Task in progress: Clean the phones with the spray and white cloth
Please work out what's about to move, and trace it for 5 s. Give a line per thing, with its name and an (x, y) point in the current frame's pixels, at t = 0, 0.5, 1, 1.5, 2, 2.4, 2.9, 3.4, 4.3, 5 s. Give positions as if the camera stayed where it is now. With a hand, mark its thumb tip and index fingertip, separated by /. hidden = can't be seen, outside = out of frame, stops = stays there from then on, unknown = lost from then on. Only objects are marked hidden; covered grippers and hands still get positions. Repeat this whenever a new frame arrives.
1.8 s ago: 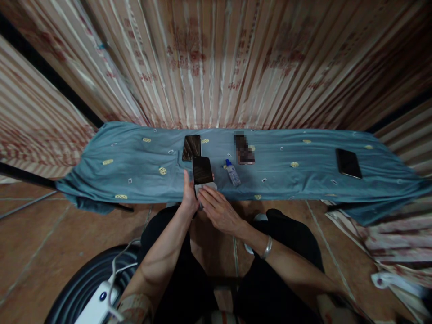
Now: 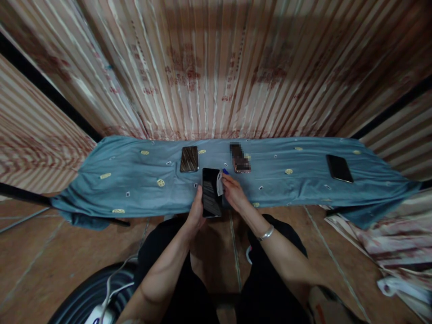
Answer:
lavender smartphone: (212, 193) (200, 186) (202, 185) (199, 189) (209, 193) (216, 197) (218, 198) (216, 198) (212, 197) (207, 193)
white cleaning cloth: (220, 184) (210, 195) (213, 199) (206, 203) (211, 194) (216, 191) (216, 188) (220, 183) (216, 182) (211, 190)
left hand: (201, 185)/(212, 183) (190, 180)/(199, 181) (194, 180)/(192, 175) (205, 185)/(199, 180) (210, 187)/(214, 186) (214, 189)/(220, 188) (216, 191)/(222, 193) (215, 192)/(218, 191) (210, 190)/(214, 190) (206, 188)/(209, 186)
right hand: (220, 178)/(216, 173) (211, 189)/(207, 184) (210, 196)/(207, 193) (206, 203)/(202, 191) (211, 196)/(206, 180) (216, 190)/(209, 175) (217, 190)/(210, 173) (219, 186)/(215, 171) (216, 187)/(210, 174) (213, 195)/(203, 179)

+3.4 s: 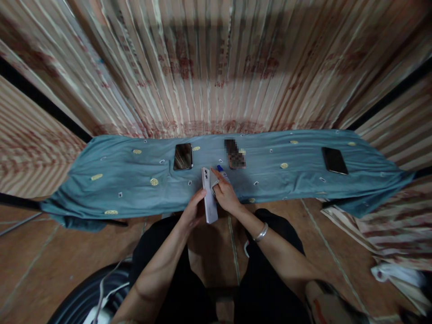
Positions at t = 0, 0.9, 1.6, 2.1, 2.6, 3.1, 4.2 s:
lavender smartphone: (210, 195) (206, 195) (201, 191) (200, 191) (198, 192) (188, 185) (183, 184)
white cleaning cloth: (214, 180) (210, 180) (204, 187) (203, 193) (202, 193) (197, 200) (203, 204)
left hand: (208, 190)/(212, 189) (203, 188)/(207, 188) (199, 186)/(203, 183) (199, 186)/(201, 185) (197, 186)/(201, 186) (191, 183)/(191, 185) (178, 178)/(184, 179)
right hand: (213, 183)/(209, 168) (210, 184)/(204, 172) (207, 193)/(197, 177) (205, 196)/(193, 180) (204, 196)/(191, 180) (200, 202)/(189, 189) (204, 201)/(195, 190)

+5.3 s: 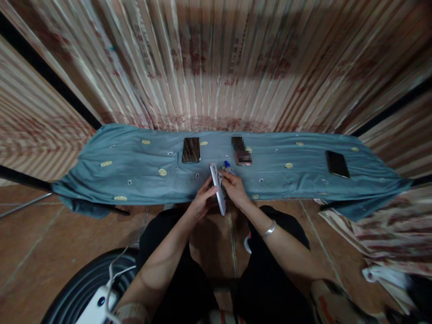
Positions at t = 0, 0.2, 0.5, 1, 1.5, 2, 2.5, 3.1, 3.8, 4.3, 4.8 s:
lavender smartphone: (218, 189) (220, 190) (221, 190) (223, 193) (223, 190) (220, 190) (219, 190) (208, 185) (202, 182) (203, 181) (221, 182)
white cleaning cloth: (221, 180) (223, 178) (224, 178) (224, 177) (220, 175) (220, 177) (219, 176) (205, 174) (200, 177) (204, 172) (219, 170)
left hand: (218, 187)/(217, 175) (222, 188)/(219, 178) (222, 188)/(222, 184) (225, 189)/(223, 183) (223, 187)/(224, 187) (219, 186)/(222, 186) (216, 185)/(222, 191) (205, 180)/(212, 182) (203, 177)/(208, 182) (200, 175)/(207, 173) (217, 175)/(221, 175)
right hand: (218, 178)/(211, 172) (220, 175)/(215, 170) (222, 172)/(217, 167) (224, 172)/(215, 164) (223, 176)/(215, 164) (223, 177)/(214, 166) (221, 178)/(212, 166) (210, 185)/(199, 173) (203, 178)/(192, 167) (206, 180)/(197, 169) (220, 172)/(213, 159)

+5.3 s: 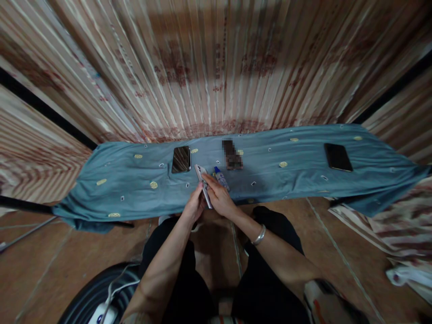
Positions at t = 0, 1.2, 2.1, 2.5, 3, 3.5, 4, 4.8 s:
lavender smartphone: (205, 187) (195, 181) (194, 182) (202, 186) (211, 192) (211, 192) (209, 191) (207, 191)
white cleaning cloth: (205, 180) (202, 195) (202, 191) (205, 182) (208, 174) (212, 176) (213, 177) (210, 182)
left hand: (203, 181)/(209, 181) (193, 176)/(198, 179) (188, 178)/(195, 177) (197, 183)/(203, 179) (206, 187)/(213, 187) (206, 187)/(211, 187) (204, 187)/(210, 186) (202, 186)/(204, 178)
right hand: (207, 187)/(198, 174) (205, 199)/(197, 187) (206, 197)/(197, 187) (207, 188)/(200, 175) (211, 179)/(203, 166) (212, 179)/(205, 167) (210, 178)/(206, 171) (208, 184)/(202, 179)

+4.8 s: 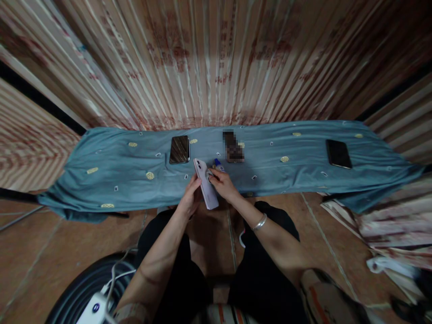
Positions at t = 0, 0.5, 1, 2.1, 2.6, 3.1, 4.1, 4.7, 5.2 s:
lavender smartphone: (207, 184) (204, 187) (194, 181) (191, 179) (189, 179) (192, 180) (209, 192) stops
white cleaning cloth: (209, 175) (207, 182) (208, 203) (211, 200) (211, 202) (212, 184) (209, 179) (206, 183) (208, 183)
left hand: (202, 178)/(204, 170) (201, 179)/(202, 170) (192, 174)/(177, 165) (193, 178)/(185, 168) (192, 178)/(179, 164) (192, 175)/(188, 171) (207, 188)/(211, 178) (204, 184)/(209, 183) (206, 185)/(211, 184)
right hand: (208, 176)/(201, 170) (204, 183)/(198, 180) (200, 192)/(196, 192) (202, 190)/(200, 190) (204, 194)/(204, 197) (213, 183)/(207, 178) (209, 181)/(201, 166) stops

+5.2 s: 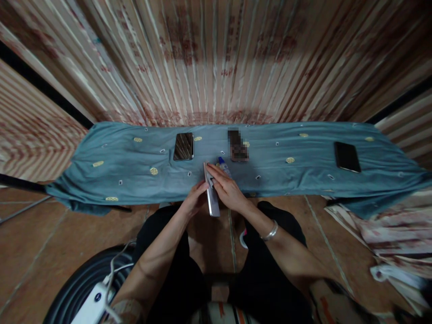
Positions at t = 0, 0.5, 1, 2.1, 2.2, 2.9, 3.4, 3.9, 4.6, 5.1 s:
lavender smartphone: (212, 190) (212, 191) (212, 190) (211, 188) (208, 186) (209, 187) (199, 179) (195, 177) (192, 175) (189, 175)
white cleaning cloth: (211, 181) (212, 176) (210, 177) (210, 182) (208, 183) (209, 184) (205, 189) (205, 191) (203, 190) (202, 188)
left hand: (209, 183)/(214, 182) (210, 185)/(216, 182) (210, 184)/(214, 176) (209, 182)/(212, 175) (206, 180)/(209, 177) (208, 181)/(211, 176) (197, 172)/(201, 179) (191, 168)/(196, 174) (190, 168)/(195, 174) (179, 165)/(188, 170)
right hand: (213, 180)/(203, 166) (214, 178)/(206, 163) (212, 179)/(204, 165) (211, 182)/(202, 169) (210, 185)/(201, 171) (212, 184)/(201, 169) (209, 190)/(195, 177) (209, 192)/(195, 181) (205, 193)/(195, 178) (205, 193)/(195, 178)

